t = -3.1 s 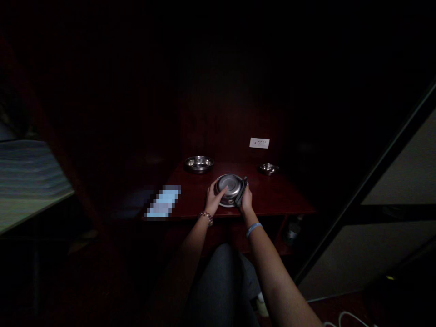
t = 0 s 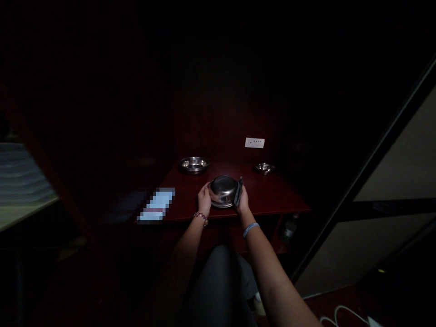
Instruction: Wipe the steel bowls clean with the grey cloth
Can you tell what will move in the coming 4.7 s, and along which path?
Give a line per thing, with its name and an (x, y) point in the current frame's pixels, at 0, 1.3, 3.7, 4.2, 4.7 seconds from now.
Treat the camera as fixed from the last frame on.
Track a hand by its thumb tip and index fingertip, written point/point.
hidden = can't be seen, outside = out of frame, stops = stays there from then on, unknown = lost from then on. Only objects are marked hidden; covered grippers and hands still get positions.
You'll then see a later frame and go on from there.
medium steel bowl: (223, 191) (211, 186) (244, 179) (244, 177) (246, 183)
grey cloth: (238, 192) (221, 205) stops
left hand: (208, 186)/(211, 182) (196, 190)/(198, 185) (236, 177)/(239, 178) stops
right hand: (240, 183)/(233, 182) (224, 190)/(221, 187) (268, 169)/(267, 172) (269, 162)/(266, 169) unknown

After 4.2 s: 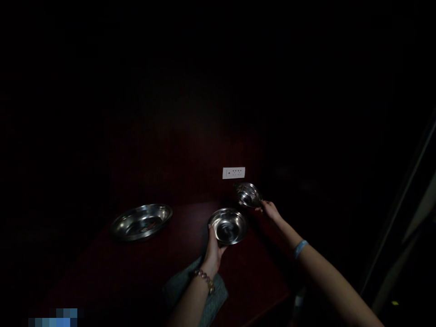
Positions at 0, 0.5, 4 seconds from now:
medium steel bowl: (228, 226) (232, 235) hidden
small steel bowl: (249, 195) hidden (248, 206)
left hand: (212, 225)/(219, 223) (213, 225)/(220, 222) (181, 226)/(184, 217)

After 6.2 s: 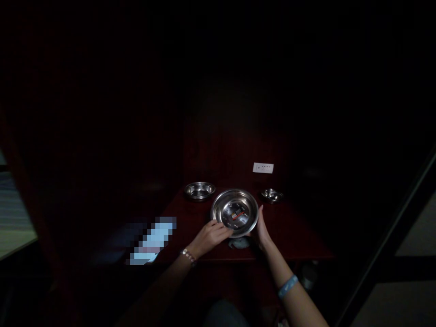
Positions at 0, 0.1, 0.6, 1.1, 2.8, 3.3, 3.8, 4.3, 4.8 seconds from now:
wide steel bowl: (234, 213) (235, 214) (241, 215) (225, 215) (227, 210) (227, 207) (229, 207) (240, 203) (243, 203)
grey cloth: (239, 243) (239, 243) (239, 243) (245, 237) (231, 225) (234, 221) (234, 222) (245, 221) (240, 221)
left hand: (225, 235)/(234, 233) (227, 236)/(234, 235) (223, 225)/(220, 213) (216, 220)/(220, 216) (215, 216)/(218, 212) (215, 213)/(215, 208) (216, 214)/(215, 207) (234, 216)/(230, 209) (232, 213)/(236, 211)
right hand: (261, 206)/(240, 207) (263, 208)/(241, 208) (255, 216)/(247, 216) (249, 224)/(247, 216) (238, 219)/(236, 222) (237, 215)/(243, 220) (237, 217)/(240, 218) (249, 216)/(249, 213) (246, 216)/(246, 211)

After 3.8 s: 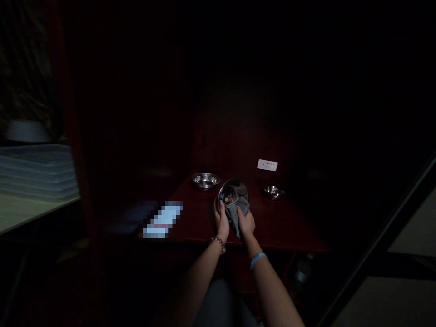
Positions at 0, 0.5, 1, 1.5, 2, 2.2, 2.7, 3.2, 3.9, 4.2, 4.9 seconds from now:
wide steel bowl: (233, 198) (243, 195) (247, 196) (242, 196) (244, 195) (243, 195) (241, 195) (239, 195) (239, 195) (238, 195) (242, 194)
grey cloth: (236, 213) (247, 212) (243, 212) (240, 213) (242, 213) (242, 212) (240, 213) (238, 213) (238, 211) (239, 212) (242, 211)
left hand: (221, 202)/(220, 197) (237, 206)/(233, 200) (235, 203)/(239, 203) (228, 202)/(233, 208) unknown
right hand: (239, 208)/(241, 211) (251, 208)/(250, 206) (248, 207)/(248, 204) (245, 209)/(244, 206) (247, 208)/(246, 206) (247, 208)/(246, 206) (244, 208)/(242, 209) (243, 209)/(241, 206) (244, 208)/(242, 207) (246, 208)/(244, 207) (248, 208)/(247, 206)

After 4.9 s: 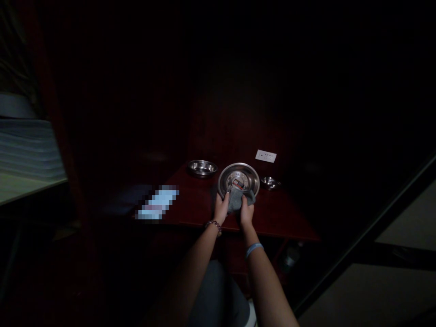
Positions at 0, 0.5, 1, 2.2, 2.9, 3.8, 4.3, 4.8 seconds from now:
left hand: (228, 193)/(226, 188) (232, 195)/(232, 190) (228, 192)/(230, 189) (219, 189)/(224, 188) (229, 193)/(231, 189) (222, 190)/(226, 191) (223, 190)/(226, 188) (227, 193)/(227, 188)

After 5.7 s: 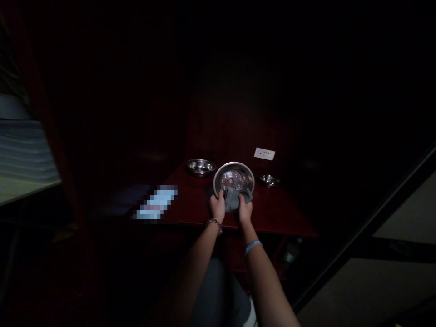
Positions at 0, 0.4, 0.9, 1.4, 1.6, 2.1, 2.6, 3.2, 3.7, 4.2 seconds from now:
left hand: (221, 191)/(224, 194) (228, 191)/(226, 186) (230, 193)/(229, 187) (227, 192)/(228, 189) (226, 191)/(228, 188) (221, 188)/(226, 188) (229, 192)/(224, 183) (227, 192)/(225, 185) (225, 190)/(223, 185) (224, 189)/(224, 185)

